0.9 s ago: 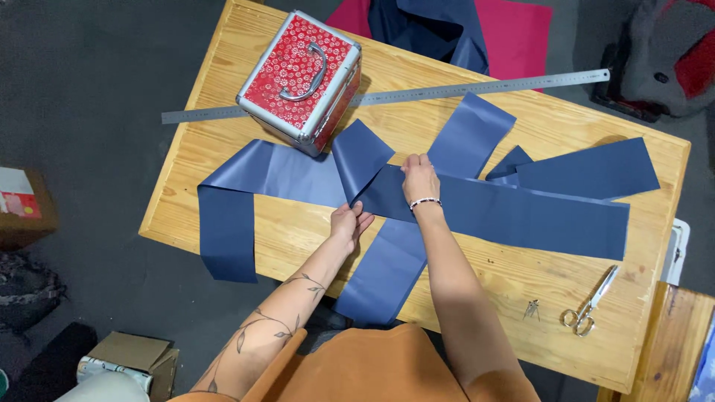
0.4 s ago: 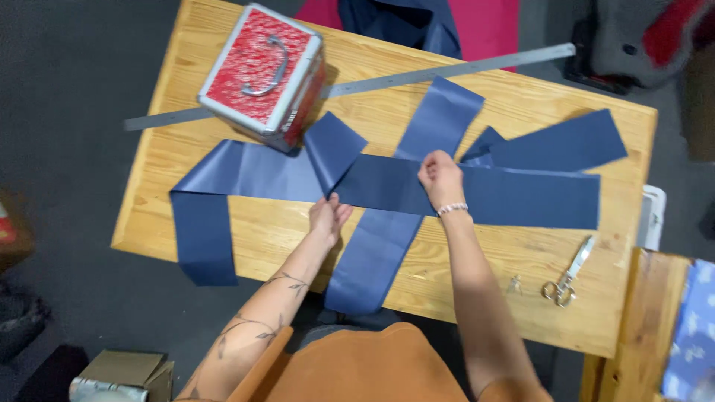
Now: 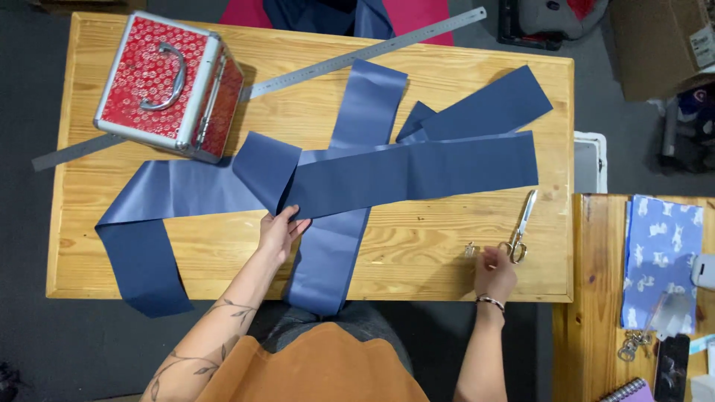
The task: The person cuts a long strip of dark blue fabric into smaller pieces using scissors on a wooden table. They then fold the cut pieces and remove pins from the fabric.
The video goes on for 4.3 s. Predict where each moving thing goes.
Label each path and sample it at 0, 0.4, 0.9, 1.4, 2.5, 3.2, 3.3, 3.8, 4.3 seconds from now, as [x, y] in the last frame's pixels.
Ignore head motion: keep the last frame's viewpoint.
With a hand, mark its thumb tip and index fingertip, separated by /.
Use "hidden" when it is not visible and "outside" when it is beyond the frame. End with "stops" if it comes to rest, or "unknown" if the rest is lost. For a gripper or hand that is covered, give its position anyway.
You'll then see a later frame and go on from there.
dark blue folded fabric strip: [385, 176] [386, 181] [367, 181] [376, 161] [315, 246] stops
long shiny blue fabric strip: [210, 188] [210, 188] [210, 188] [210, 188] [271, 187] [289, 192] [289, 190] [286, 189] [207, 16]
left hand: [299, 206]/[289, 210] [318, 218]/[320, 224] [316, 228]/[278, 187] [344, 223]/[336, 218] [220, 224]/[203, 194] [274, 191]/[274, 173] [281, 200]/[276, 165] [284, 198]/[276, 177] outside
right hand: [480, 254]/[484, 248] [360, 226]/[384, 199] [330, 226]/[326, 209] [444, 99]/[474, 75] [425, 172]/[438, 173] [421, 166]/[444, 149] [397, 168]/[409, 151] [280, 183]/[293, 170] outside

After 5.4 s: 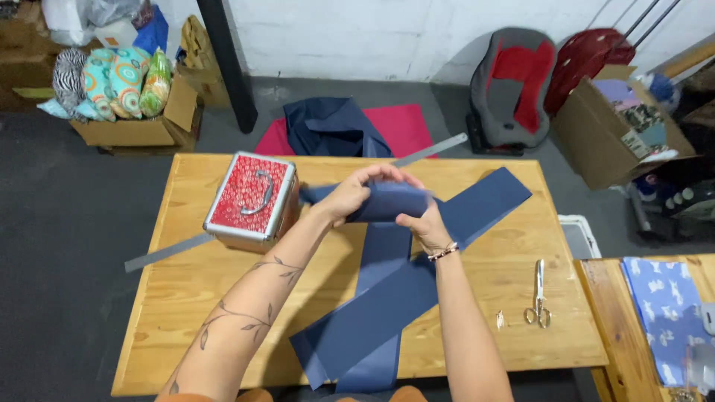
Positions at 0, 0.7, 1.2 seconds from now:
long shiny blue fabric strip: [382, 203] [342, 264] [280, 298]
shorter shiny blue fabric strip: [383, 257] [383, 257] [361, 224]
left hand: [370, 198]/[405, 179] [345, 252]/[333, 250] [266, 288]/[270, 275]
right hand: [393, 215]/[408, 176] [392, 219]/[422, 214] [386, 158]/[387, 169]

